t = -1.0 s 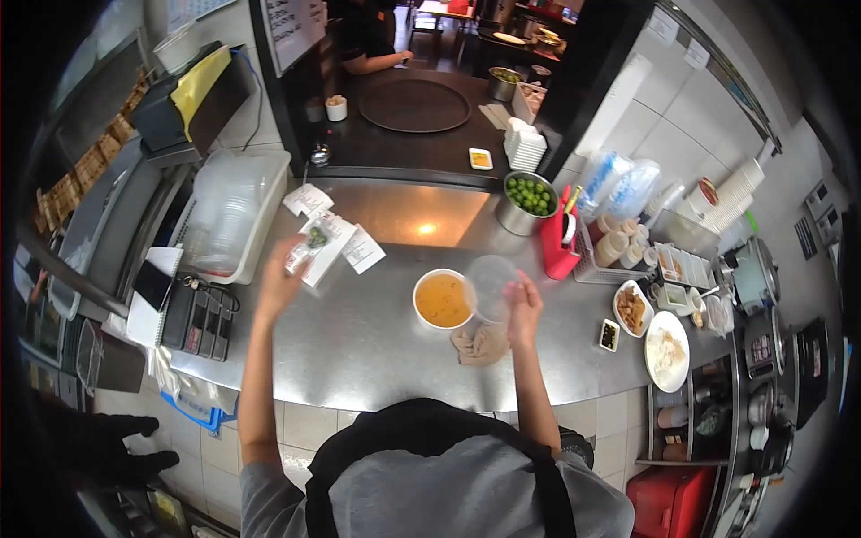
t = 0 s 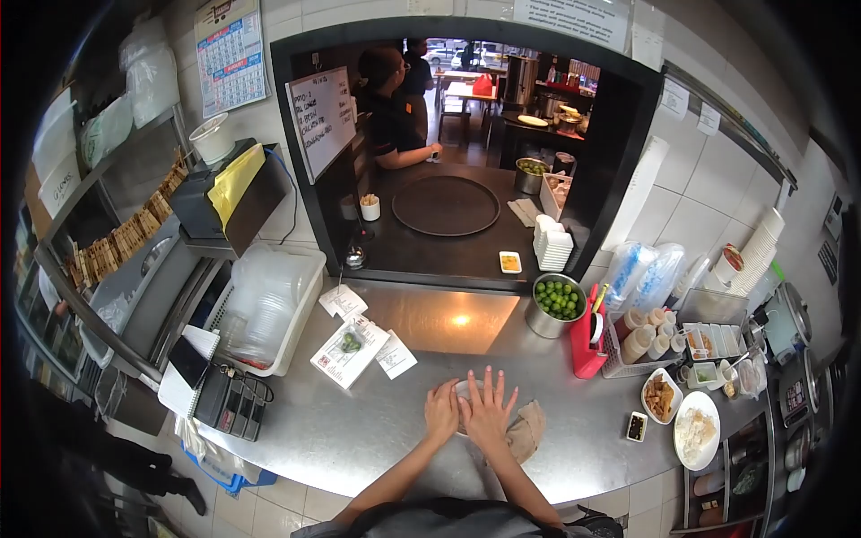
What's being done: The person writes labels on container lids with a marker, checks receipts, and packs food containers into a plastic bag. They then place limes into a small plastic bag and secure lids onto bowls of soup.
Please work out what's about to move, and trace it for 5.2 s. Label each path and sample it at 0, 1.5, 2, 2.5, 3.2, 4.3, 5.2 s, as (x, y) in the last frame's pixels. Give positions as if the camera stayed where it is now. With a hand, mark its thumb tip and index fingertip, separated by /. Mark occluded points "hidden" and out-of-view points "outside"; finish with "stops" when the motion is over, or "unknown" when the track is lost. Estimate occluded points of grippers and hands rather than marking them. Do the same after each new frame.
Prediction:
strip of clear tape: hidden hidden hidden hidden hidden (613, 449) (504, 421)
left hand: (453, 391)/(457, 383) (460, 382)/(458, 380) (464, 382)/(459, 386) (465, 381)/(457, 378) (518, 376)/(512, 361) (597, 360)/(592, 364) (440, 395)/(421, 389)
right hand: (462, 400)/(473, 375) (480, 392)/(498, 374) (491, 378)/(482, 379) (492, 379)/(484, 379) (606, 358)/(611, 353) (612, 455)/(610, 453) (506, 417)/(510, 423)

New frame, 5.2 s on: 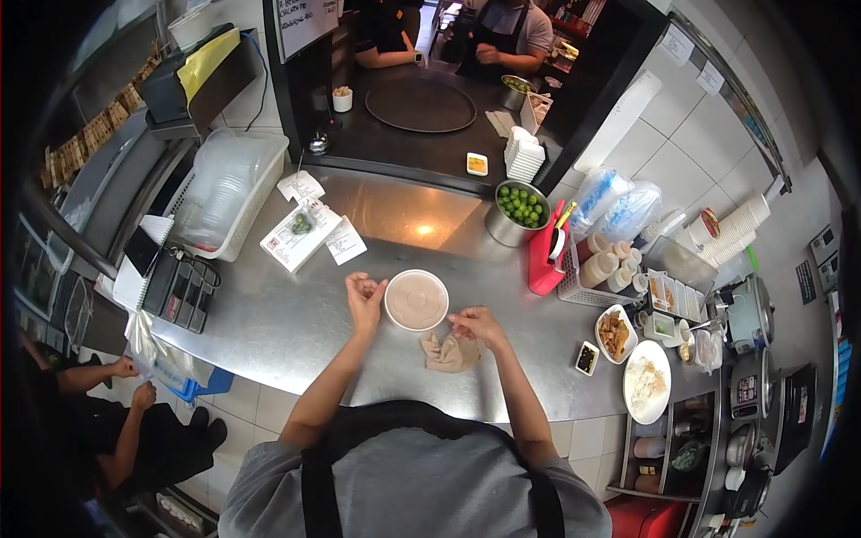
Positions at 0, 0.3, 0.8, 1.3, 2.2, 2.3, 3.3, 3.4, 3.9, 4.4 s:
white paper bowl of soup: (416, 301) (416, 301) (416, 301) (413, 296) (411, 292) (409, 289) (411, 281) (411, 282) (422, 284) (422, 284)
clear round plastic lid: (416, 299) (416, 299) (416, 299) (411, 293) (410, 289) (409, 286) (411, 280) (412, 279) (422, 282) (422, 282)
left hand: (385, 282)/(365, 275) (383, 285)/(366, 280) (376, 287)/(358, 271) (383, 288)/(387, 274) (405, 302)/(383, 274) (404, 300)/(381, 271) (367, 289)/(372, 274) (366, 291)/(373, 277) (452, 267)/(439, 235) (557, 263)/(559, 278)
right hand: (451, 316)/(455, 324) (446, 311)/(444, 317) (448, 299)/(452, 300) (453, 292)/(440, 283) (443, 284)/(435, 280) (443, 281)/(434, 277) (450, 260)/(440, 264) (442, 265)/(431, 269) (560, 274)/(568, 272) (568, 276)/(566, 274)

